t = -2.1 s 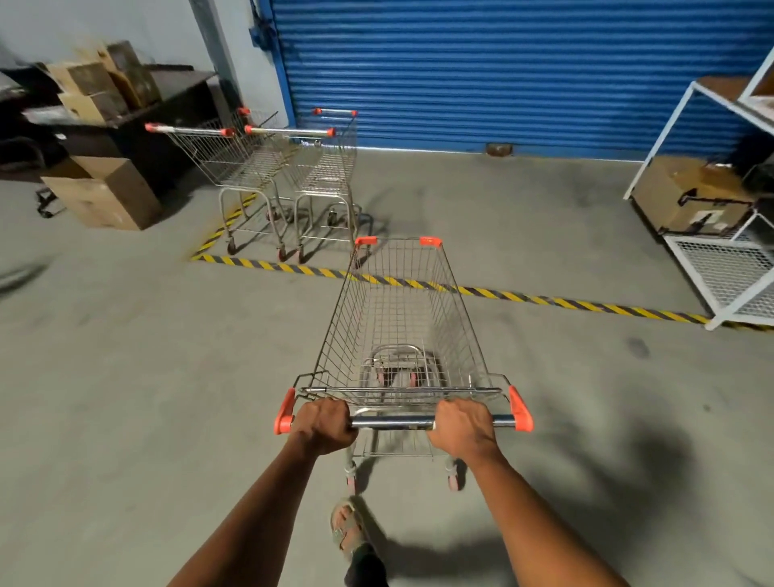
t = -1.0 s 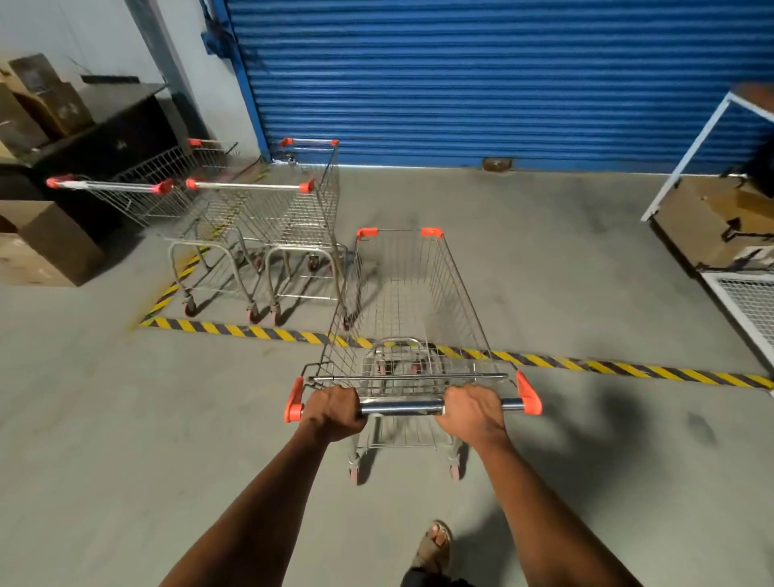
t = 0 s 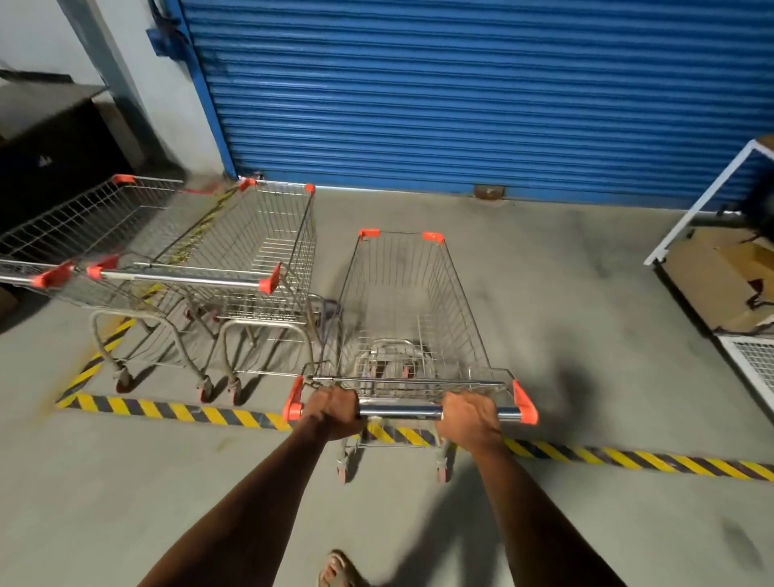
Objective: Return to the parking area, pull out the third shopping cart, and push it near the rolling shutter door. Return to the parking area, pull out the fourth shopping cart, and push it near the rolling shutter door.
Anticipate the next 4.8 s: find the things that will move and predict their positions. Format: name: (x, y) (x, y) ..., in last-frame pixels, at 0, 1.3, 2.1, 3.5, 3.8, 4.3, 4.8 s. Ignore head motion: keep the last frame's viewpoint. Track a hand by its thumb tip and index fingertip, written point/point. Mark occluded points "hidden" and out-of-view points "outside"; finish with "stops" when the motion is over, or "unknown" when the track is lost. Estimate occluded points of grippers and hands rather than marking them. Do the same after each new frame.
wire shopping cart with orange corners: (399, 329) (393, 223) (396, 230) (393, 249) (393, 249) hidden hidden
left hand: (365, 416)/(349, 406) (365, 296)/(351, 295) (360, 303)/(351, 302) (505, 286)/(498, 280) (671, 442)/(655, 433) unknown
right hand: (443, 417)/(451, 414) (423, 300)/(430, 300) (423, 308)/(429, 308) (564, 339)/(571, 352) outside unknown

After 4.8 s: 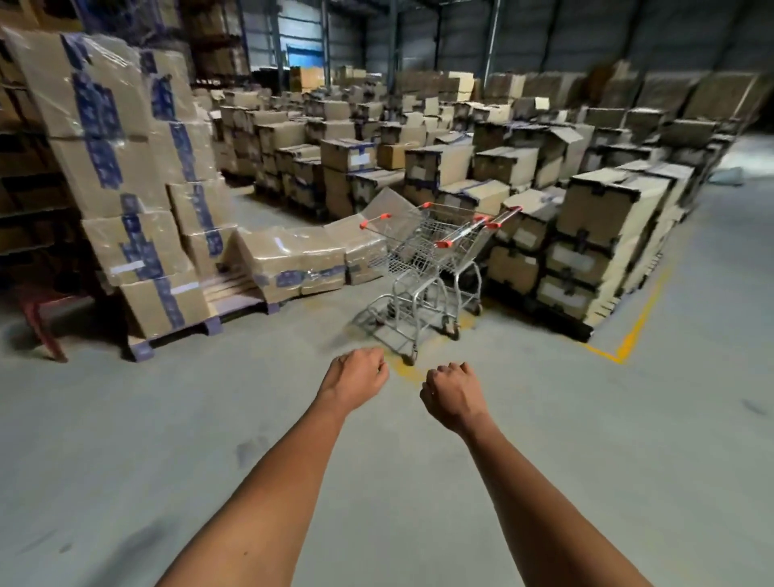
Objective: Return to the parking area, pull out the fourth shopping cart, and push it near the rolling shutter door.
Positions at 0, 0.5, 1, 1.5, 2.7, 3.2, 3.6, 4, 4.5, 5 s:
wire shopping cart with white handle label: (414, 260) (414, 260) (414, 260) (414, 260) (412, 255) (412, 262) (413, 274) (414, 290) (430, 310) (452, 335)
left hand: (382, 362)/(375, 366) (447, 287)/(442, 289) (474, 247)/(470, 250) (468, 231)/(467, 229) (468, 228)/(456, 243) (478, 235)/(467, 246) (492, 240)/(481, 254) (500, 251)/(491, 264) (517, 252)/(515, 270) (524, 265)/(529, 283)
right hand: (432, 392)/(441, 398) (483, 316)/(489, 325) (498, 258)/(502, 266) (492, 224)/(494, 230) (465, 222)/(472, 231) (472, 230)/(475, 236) (484, 232)/(480, 242) (485, 247)/(486, 249) (494, 252)/(493, 257) (506, 257)/(497, 269)

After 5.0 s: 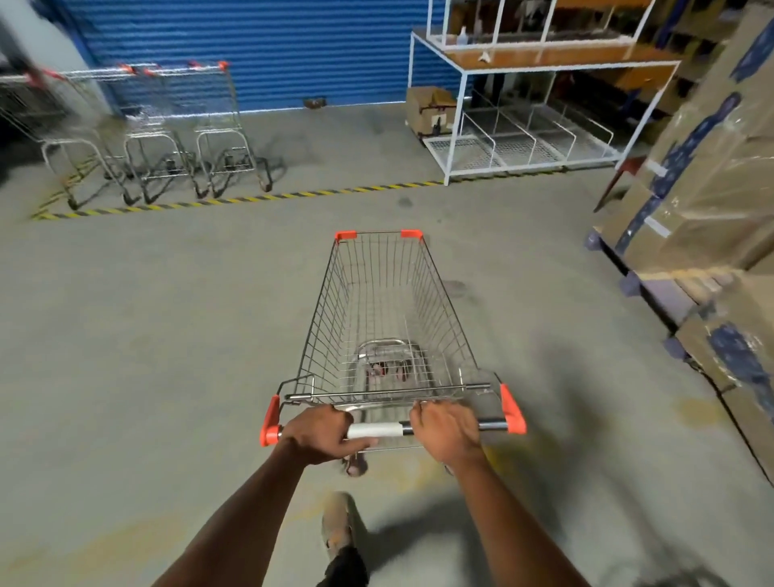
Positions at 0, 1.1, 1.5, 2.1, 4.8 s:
wire shopping cart with white handle label: (385, 335) (290, 242) (279, 208) (277, 170) (280, 92)
left hand: (376, 440)/(344, 437) (247, 270)/(241, 272) (220, 222)/(217, 220) (228, 163)/(228, 165) (257, 72)/(255, 75)
right hand: (415, 407)/(424, 418) (283, 243)/(296, 262) (266, 198)/(274, 214) (267, 151)/(275, 162) (279, 62)/(282, 72)

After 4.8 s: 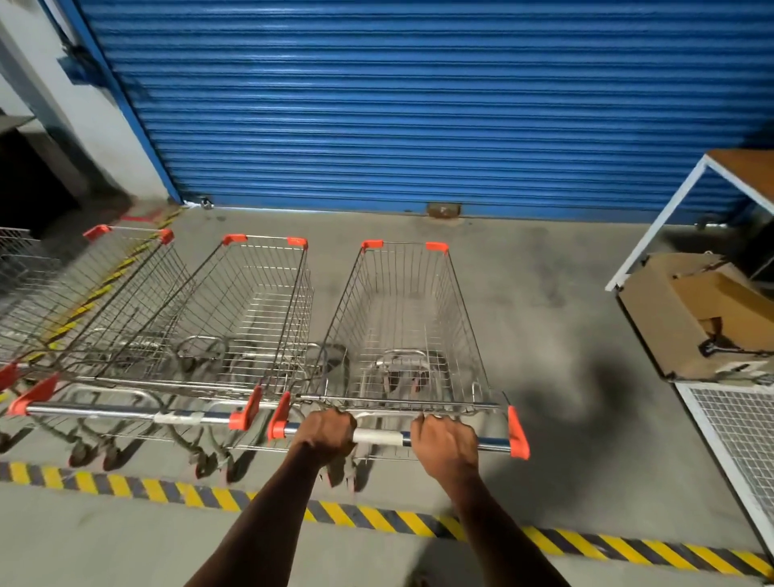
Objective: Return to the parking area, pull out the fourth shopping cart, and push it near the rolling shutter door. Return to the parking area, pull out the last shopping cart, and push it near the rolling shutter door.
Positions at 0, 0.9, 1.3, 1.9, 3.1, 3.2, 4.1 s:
wire shopping cart with white handle label: (402, 345) (386, 340) (412, 352) stops
left hand: (348, 434)/(340, 430) (384, 413)/(368, 412) (478, 423)/(464, 422) outside unknown
right hand: (429, 419)/(431, 431) (424, 413)/(430, 422) (528, 459)/(532, 460) unknown

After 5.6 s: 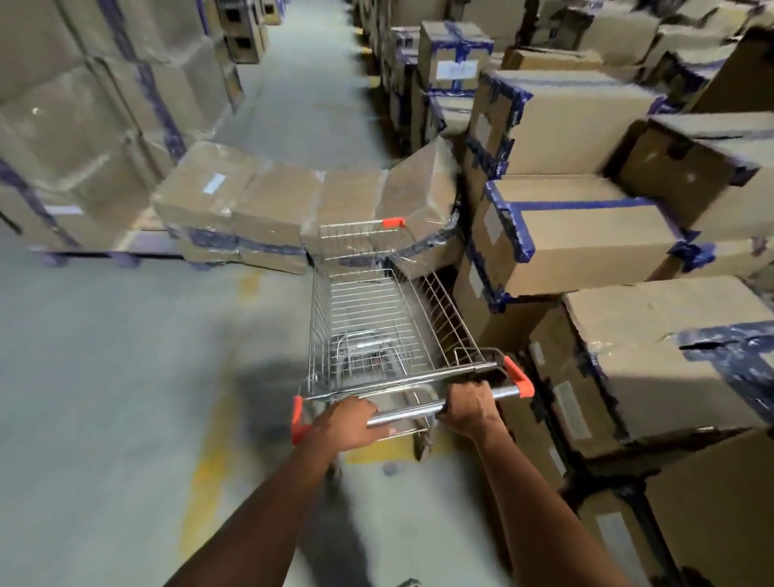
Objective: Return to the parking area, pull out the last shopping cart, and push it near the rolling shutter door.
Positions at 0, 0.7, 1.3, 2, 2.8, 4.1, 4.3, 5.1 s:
wire shopping cart missing one orange corner: (381, 327) (361, 349) (306, 390) (110, 540) outside outside outside outside
left hand: (399, 430)/(368, 427) (357, 473)/(346, 464) (387, 515)/(371, 518) outside outside outside outside outside
right hand: (440, 406)/(454, 403) (429, 437)/(439, 432) (442, 446)/(448, 443) (271, 495)/(273, 486) outside outside outside outside

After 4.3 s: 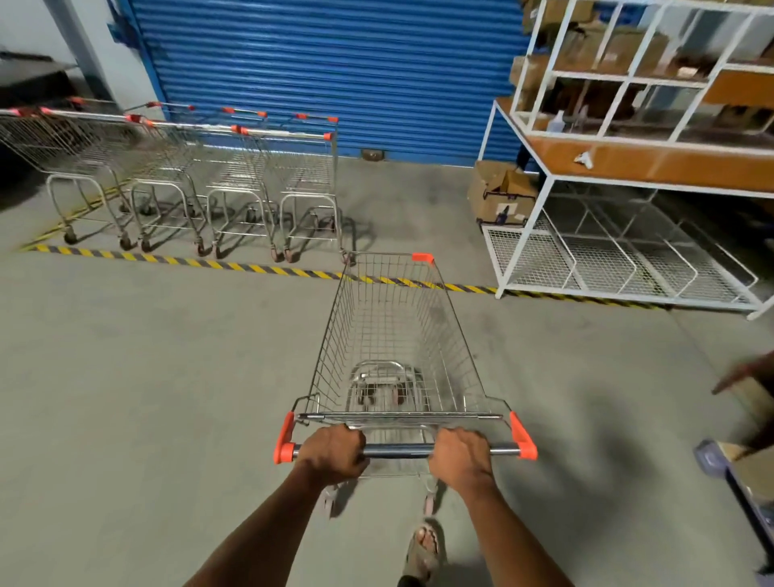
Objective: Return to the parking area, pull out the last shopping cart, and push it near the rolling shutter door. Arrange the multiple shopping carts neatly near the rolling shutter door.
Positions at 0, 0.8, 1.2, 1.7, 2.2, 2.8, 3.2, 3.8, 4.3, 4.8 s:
wire shopping cart missing one orange corner: (393, 353) (403, 260) (405, 230) (404, 195) (403, 176) (408, 161) stops
left hand: (367, 457)/(354, 453) (394, 288)/(385, 293) (395, 240)/(387, 242) (395, 195)/(386, 197) (391, 170)/(386, 171) (390, 153)/(386, 154) (392, 150)/(389, 149) (397, 142)/(392, 142) (344, 122)/(342, 122) (292, 137)/(291, 136)
right hand: (441, 453)/(445, 451) (444, 288)/(444, 291) (436, 241)/(437, 244) (427, 196)/(429, 199) (422, 172)/(424, 175) (417, 154)/(420, 154) (423, 159)/(424, 157) (415, 153)/(421, 154) (354, 125)/(355, 122) (300, 130)/(306, 133)

